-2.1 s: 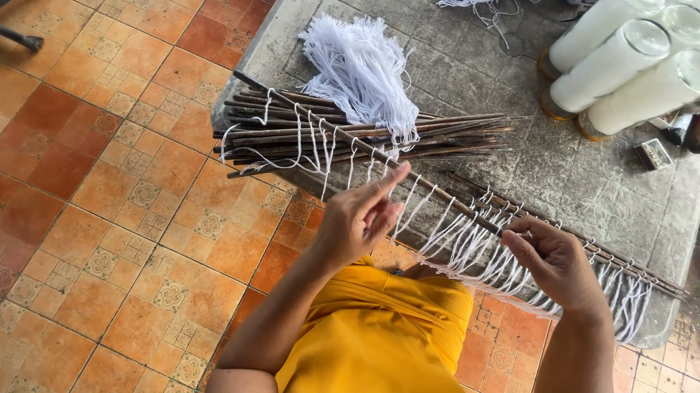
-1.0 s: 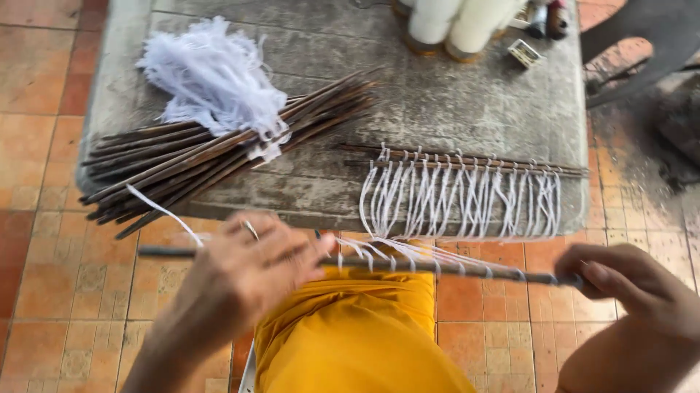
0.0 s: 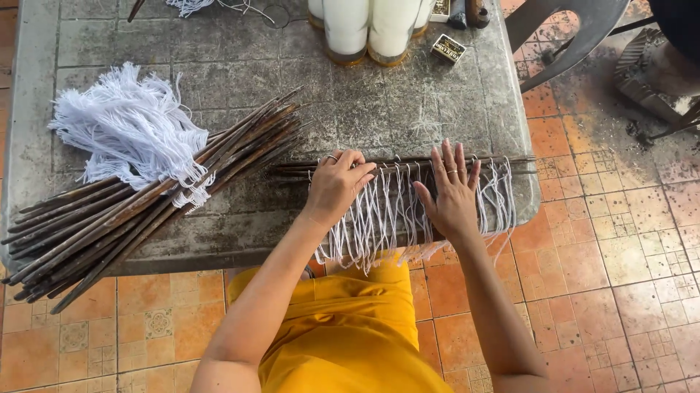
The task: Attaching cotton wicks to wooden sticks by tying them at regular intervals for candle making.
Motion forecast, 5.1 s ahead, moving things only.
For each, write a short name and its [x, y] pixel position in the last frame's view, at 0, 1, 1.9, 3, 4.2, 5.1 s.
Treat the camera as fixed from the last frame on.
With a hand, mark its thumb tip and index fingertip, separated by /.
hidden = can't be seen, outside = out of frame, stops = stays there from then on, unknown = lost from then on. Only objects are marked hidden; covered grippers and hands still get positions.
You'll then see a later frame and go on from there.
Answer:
wooden stick with white wicks: [407, 166] [373, 188] stops
wooden stick with white wicks: hidden [122, 201] outside [43, 209] [109, 207] [162, 214]
left hand: [372, 174]/[370, 166] [139, 217]/[125, 208] outside [231, 258]/[234, 248] [97, 250]/[125, 243] [31, 255]/[44, 219]
right hand: [413, 185]/[433, 150] [304, 183]/[298, 152] [178, 186]/[158, 163] [227, 247]/[225, 227] [263, 237]/[260, 226] [299, 243]/[296, 235]

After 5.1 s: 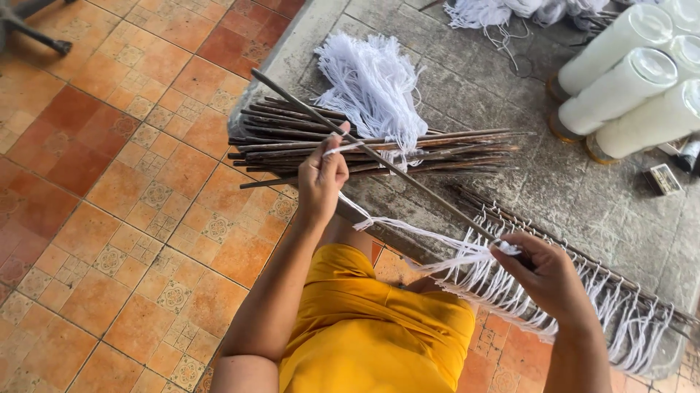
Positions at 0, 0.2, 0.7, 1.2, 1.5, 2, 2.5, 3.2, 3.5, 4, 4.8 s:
wooden stick with white wicks: [394, 168] [398, 176] [419, 171] [404, 130] [407, 124] [396, 123] [390, 129] [391, 152] [411, 128] [416, 140] [406, 157]
left hand: [334, 146]/[345, 125] [305, 129]/[316, 105] [316, 154]/[336, 164] [452, 257]/[451, 233] [472, 231]/[475, 230] [468, 234]/[466, 236] [466, 227]/[465, 231] [356, 156]/[356, 141] [426, 200]/[436, 181] [387, 180]/[379, 167] [356, 150]/[358, 151]
right hand: [497, 262]/[493, 254] [512, 277]/[506, 264] [526, 281]/[519, 271] [494, 238]/[491, 235] [496, 237]/[498, 237] [483, 232]/[485, 237] [480, 231]/[484, 238] [491, 252]/[492, 253] [492, 242]/[494, 245] [519, 265]/[517, 262] [518, 277]/[516, 265]

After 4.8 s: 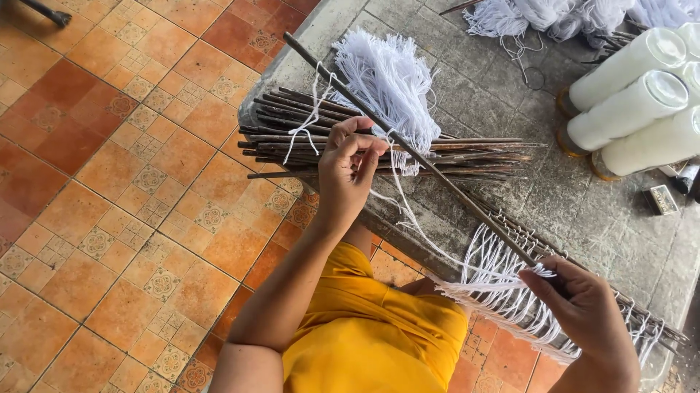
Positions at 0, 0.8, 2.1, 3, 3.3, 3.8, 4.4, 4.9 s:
wooden stick with white wicks: [421, 159] [421, 167] [437, 169] [417, 128] [420, 135] [408, 134] [419, 134] [418, 137]
left hand: [378, 149]/[381, 150] [393, 166]/[376, 131] [356, 206]/[356, 200] [517, 261]/[518, 248] [493, 239]/[496, 237] [503, 266]/[500, 260] [468, 217]/[469, 220] [436, 187]/[450, 203]
right hand: [527, 286]/[525, 275] [526, 281]/[521, 272] [528, 284]/[523, 274] [514, 255]/[511, 247] [520, 265]/[519, 255] [510, 260]/[507, 249] stops

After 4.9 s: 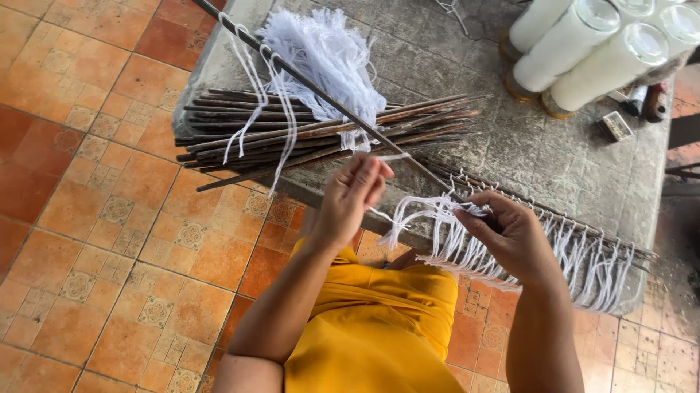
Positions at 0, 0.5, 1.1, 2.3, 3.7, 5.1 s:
wooden stick with white wicks: [350, 116] [343, 128] [350, 116] [349, 121] [337, 132] [352, 135]
left hand: [371, 165]/[390, 178] [262, 112]/[284, 114] [429, 217]/[425, 211] [422, 210]/[420, 207] [374, 183]/[339, 128] [305, 146]/[378, 154]
right hand: [465, 220]/[462, 210] [464, 232]/[460, 217] [463, 225]/[461, 214] [443, 226]/[450, 222] [457, 230]/[457, 226] [469, 236]/[470, 234]

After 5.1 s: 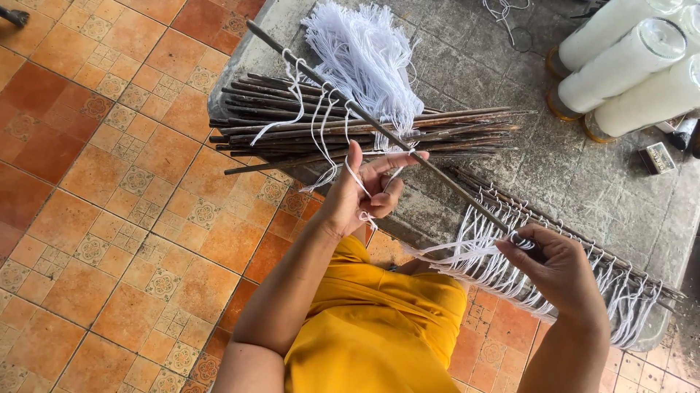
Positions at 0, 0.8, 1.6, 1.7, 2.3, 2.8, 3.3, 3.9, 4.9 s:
wooden stick with white wicks: [392, 136] [392, 140] [397, 138] [392, 142] [399, 138] [396, 142] [400, 141] [410, 121] [425, 163]
left hand: [352, 144]/[422, 160] [399, 174]/[399, 167] [394, 161]/[374, 128] [394, 163]/[376, 139] [369, 153]/[369, 149] [356, 146]/[357, 148] [390, 167]/[396, 158] [371, 179]/[379, 178] [357, 165]/[349, 122]
right hand: [502, 254]/[503, 252] [506, 257]/[506, 255] [508, 254]/[509, 252] [505, 253]/[508, 254] [509, 253]/[511, 251] [510, 253]/[515, 254] [510, 252]/[512, 247] [525, 252]/[530, 252] [540, 276]/[543, 275]

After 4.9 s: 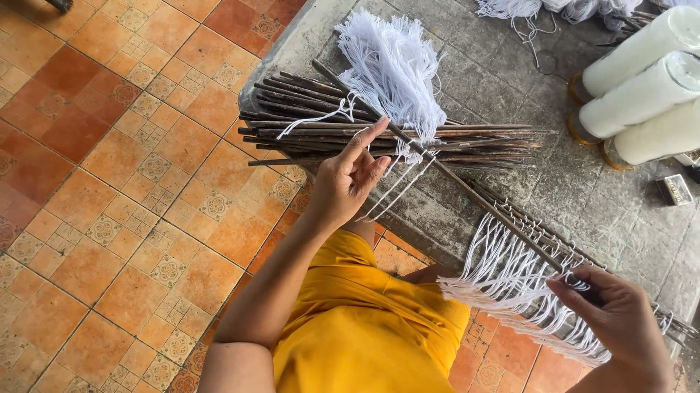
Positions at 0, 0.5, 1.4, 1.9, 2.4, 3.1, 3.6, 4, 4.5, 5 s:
wooden stick with white wicks: [446, 171] [442, 172] [416, 149] [400, 129] [379, 132] [392, 140] [392, 123] [365, 131] [375, 135] [380, 134]
left hand: [386, 164]/[383, 122] [355, 146]/[349, 109] [434, 209]/[442, 206] [483, 230]/[488, 233] [476, 228]/[482, 224] [362, 158]/[361, 156] [387, 283]/[372, 285] [444, 220]/[452, 226] [374, 170]/[367, 142] [371, 164]/[367, 138]
right hand: [553, 292]/[556, 291] [551, 294]/[553, 292] [530, 271]/[522, 258] [510, 253]/[509, 240] [495, 249]/[494, 238] [498, 249]/[498, 249] [501, 242]/[500, 235] [480, 243]/[480, 241] [489, 249]/[488, 246] [490, 250]/[491, 248]

